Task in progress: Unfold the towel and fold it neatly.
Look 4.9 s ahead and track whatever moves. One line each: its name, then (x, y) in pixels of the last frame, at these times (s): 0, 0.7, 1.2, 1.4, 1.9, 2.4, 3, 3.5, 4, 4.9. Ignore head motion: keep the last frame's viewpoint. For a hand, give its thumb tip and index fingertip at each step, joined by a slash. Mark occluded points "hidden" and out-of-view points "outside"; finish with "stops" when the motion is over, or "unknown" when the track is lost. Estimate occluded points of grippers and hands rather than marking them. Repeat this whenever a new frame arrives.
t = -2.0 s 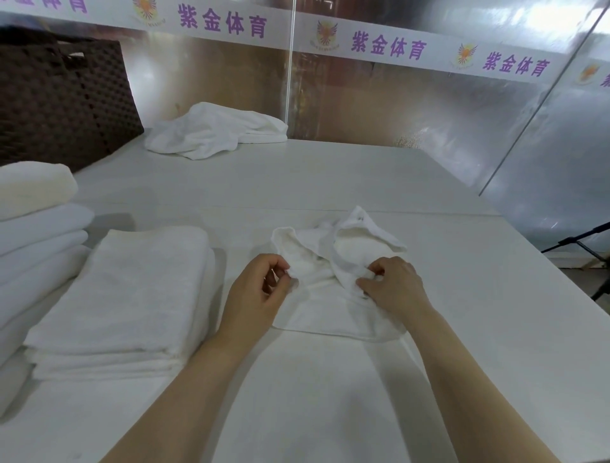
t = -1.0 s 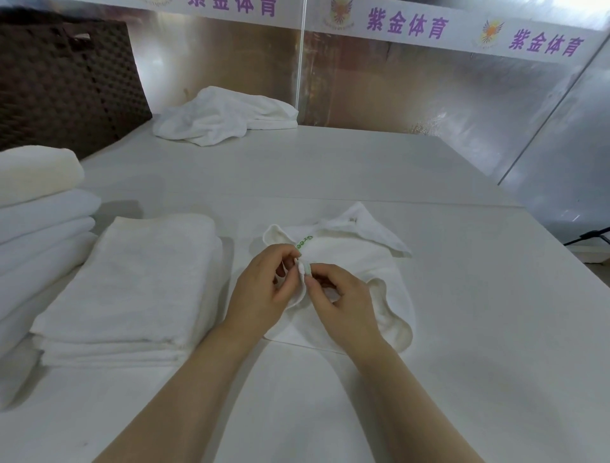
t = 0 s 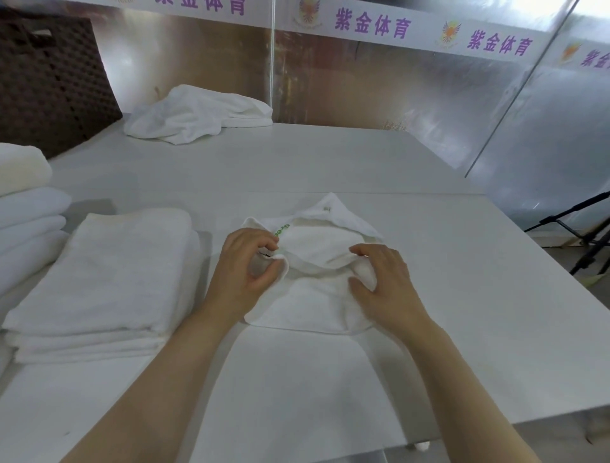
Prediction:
white towel with green lettering: (313, 267) (320, 249) (307, 171) (311, 160) (343, 154) (354, 128) (315, 275) (321, 225) (322, 247) (326, 251)
left hand: (282, 260)/(278, 251) (236, 195)/(231, 194) (179, 48)/(176, 50) outside outside outside (220, 150)/(231, 147) (241, 160)/(245, 152) (243, 236)/(246, 235) (243, 270)/(242, 271)
right hand: (354, 279)/(352, 248) (413, 236)/(417, 226) (453, 120)/(415, 144) (478, 78)/(466, 106) outside/(555, 16) outside (424, 160)/(419, 160) (409, 164)/(400, 165) (407, 253)/(401, 254) (411, 291)/(411, 289)

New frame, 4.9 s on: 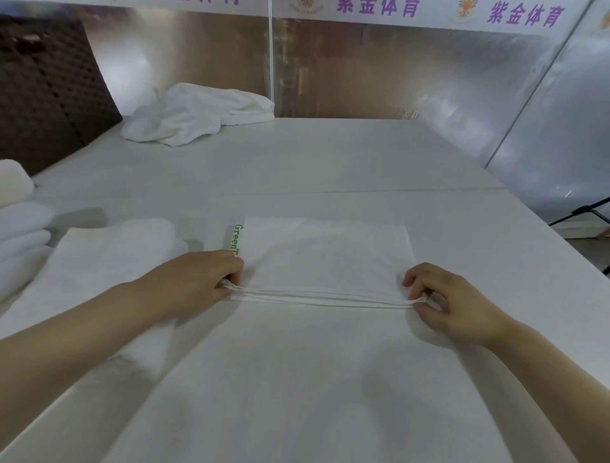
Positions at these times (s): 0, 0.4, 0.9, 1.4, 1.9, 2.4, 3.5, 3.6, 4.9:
white towel with green lettering: (322, 262) (320, 261) (312, 261) (308, 263) (323, 263) (323, 263) (318, 262) (318, 263) (246, 263)
left hand: (232, 285)/(229, 287) (225, 235)/(226, 248) (253, 216)/(250, 230) (243, 226)/(249, 212) (304, 241)/(303, 219) (285, 243)/(264, 219) (404, 306)/(419, 287) (404, 300)/(417, 279) (196, 273)/(203, 255)
right hand: (419, 305)/(418, 304) (416, 256)/(411, 259) (363, 253)/(365, 241) (364, 252)/(363, 245) (314, 249)/(311, 223) (377, 246)/(396, 228) (392, 233)/(393, 227) (393, 230)/(398, 224) (231, 212)/(230, 213)

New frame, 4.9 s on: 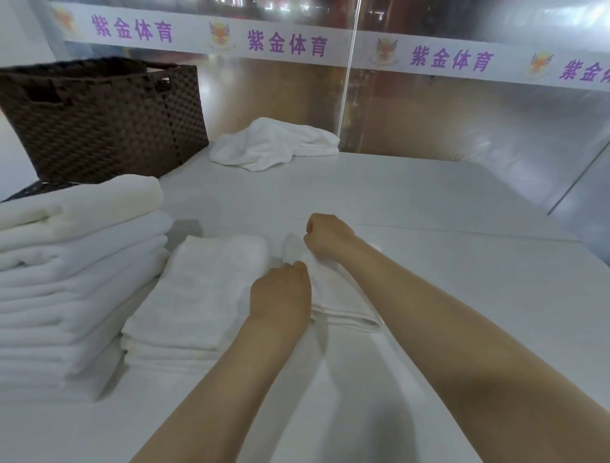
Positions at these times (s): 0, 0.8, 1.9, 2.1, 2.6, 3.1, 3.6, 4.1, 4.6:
white towel with green lettering: (329, 284) (339, 285) (338, 327) (337, 326) (303, 188) (223, 265) (222, 264) (221, 275) (233, 289)
left hand: (290, 288)/(296, 273) (338, 280)/(325, 253) (330, 292)/(326, 278) (328, 288)/(326, 274) (262, 189)/(268, 177) (173, 309)/(175, 275) (161, 315)/(175, 275) (146, 321)/(176, 289) (206, 251)/(213, 234)
right hand: (314, 237)/(311, 237) (343, 271)/(352, 245) (368, 295)/(363, 277) (367, 297)/(363, 287) (334, 194)/(334, 182) (251, 312)/(233, 285) (244, 303)/(219, 280) (244, 324)/(229, 314) (230, 253)/(215, 231)

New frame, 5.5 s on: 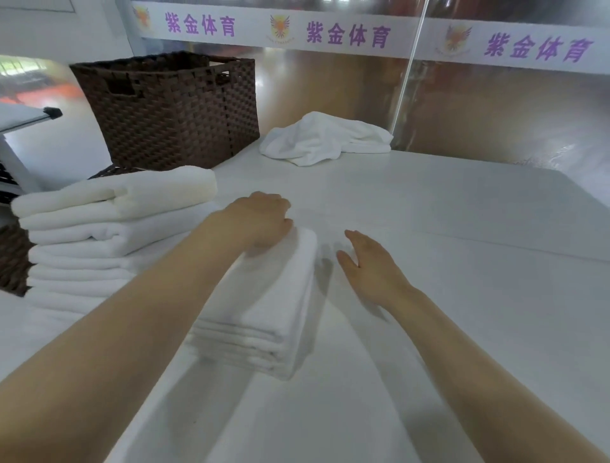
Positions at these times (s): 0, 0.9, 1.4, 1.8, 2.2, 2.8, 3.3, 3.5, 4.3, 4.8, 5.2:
white towel with embossed lettering: (322, 137) (322, 137) (322, 134) (324, 144) (355, 175) (399, 227) (397, 260) (395, 264) (403, 260) (387, 253) (375, 253)
left hand: (290, 216)/(284, 207) (311, 207)/(307, 192) (308, 206)/(306, 192) (308, 206)/(306, 193) (309, 207)/(305, 194) (425, 239)/(426, 210) (425, 313)/(420, 295) (415, 321)/(416, 303) (484, 321)/(486, 287) (434, 292)/(420, 293) (427, 285)/(420, 285)
right hand: (342, 252)/(348, 231) (339, 197)/(339, 180) (309, 167)/(302, 144) (317, 173)/(321, 167) (380, 214)/(384, 207) (428, 311)/(433, 303) (525, 340)/(543, 334) (538, 357)/(528, 348) (510, 305)/(517, 295) (471, 252)/(470, 238) (456, 212)/(458, 195)

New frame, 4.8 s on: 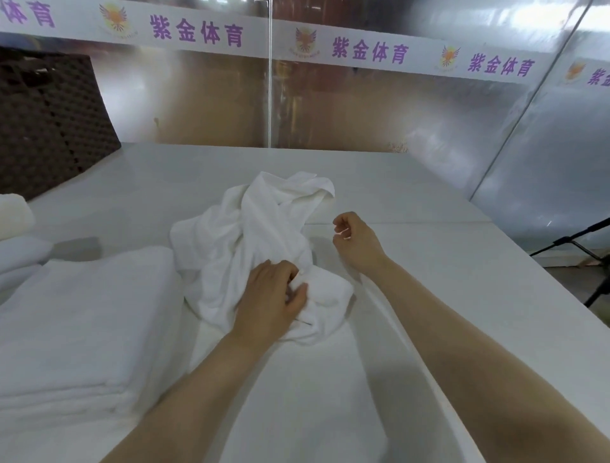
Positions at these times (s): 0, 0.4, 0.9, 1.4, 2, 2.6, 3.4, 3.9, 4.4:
white towel with embossed lettering: (262, 253) (256, 249) (254, 246) (255, 255) (270, 278) (279, 277) (282, 279) (266, 279) (250, 279)
left hand: (303, 283)/(292, 287) (297, 278)/(291, 279) (297, 278)/(293, 274) (299, 280)/(297, 276) (331, 299)/(334, 306) (339, 302)/(334, 299) (342, 303)/(337, 288) (311, 314)/(312, 314) (315, 319)/(312, 318)
right hand: (337, 236)/(335, 224) (328, 201)/(328, 185) (328, 195)/(328, 198) (344, 234)/(335, 236) (337, 305)/(337, 288) (343, 294)/(349, 284) (343, 301)/(349, 293) (338, 228)/(330, 226) (264, 190)/(249, 190)

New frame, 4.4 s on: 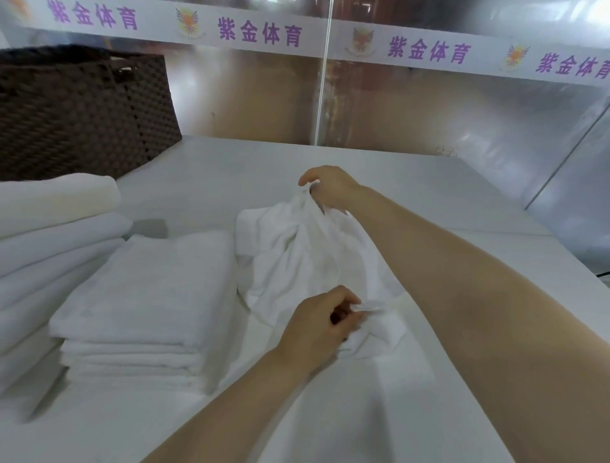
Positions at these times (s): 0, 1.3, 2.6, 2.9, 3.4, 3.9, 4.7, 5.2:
white towel with embossed lettering: (305, 267) (370, 259) (377, 211) (386, 183) (425, 136) (404, 153) (383, 155) (396, 70)
left hand: (363, 312)/(360, 311) (293, 164)/(295, 157) (284, 41)/(273, 55) outside outside outside outside outside
right hand: (317, 186)/(302, 185) (471, 232)/(458, 223) (563, 120)/(546, 134) outside/(589, 114) outside outside outside outside

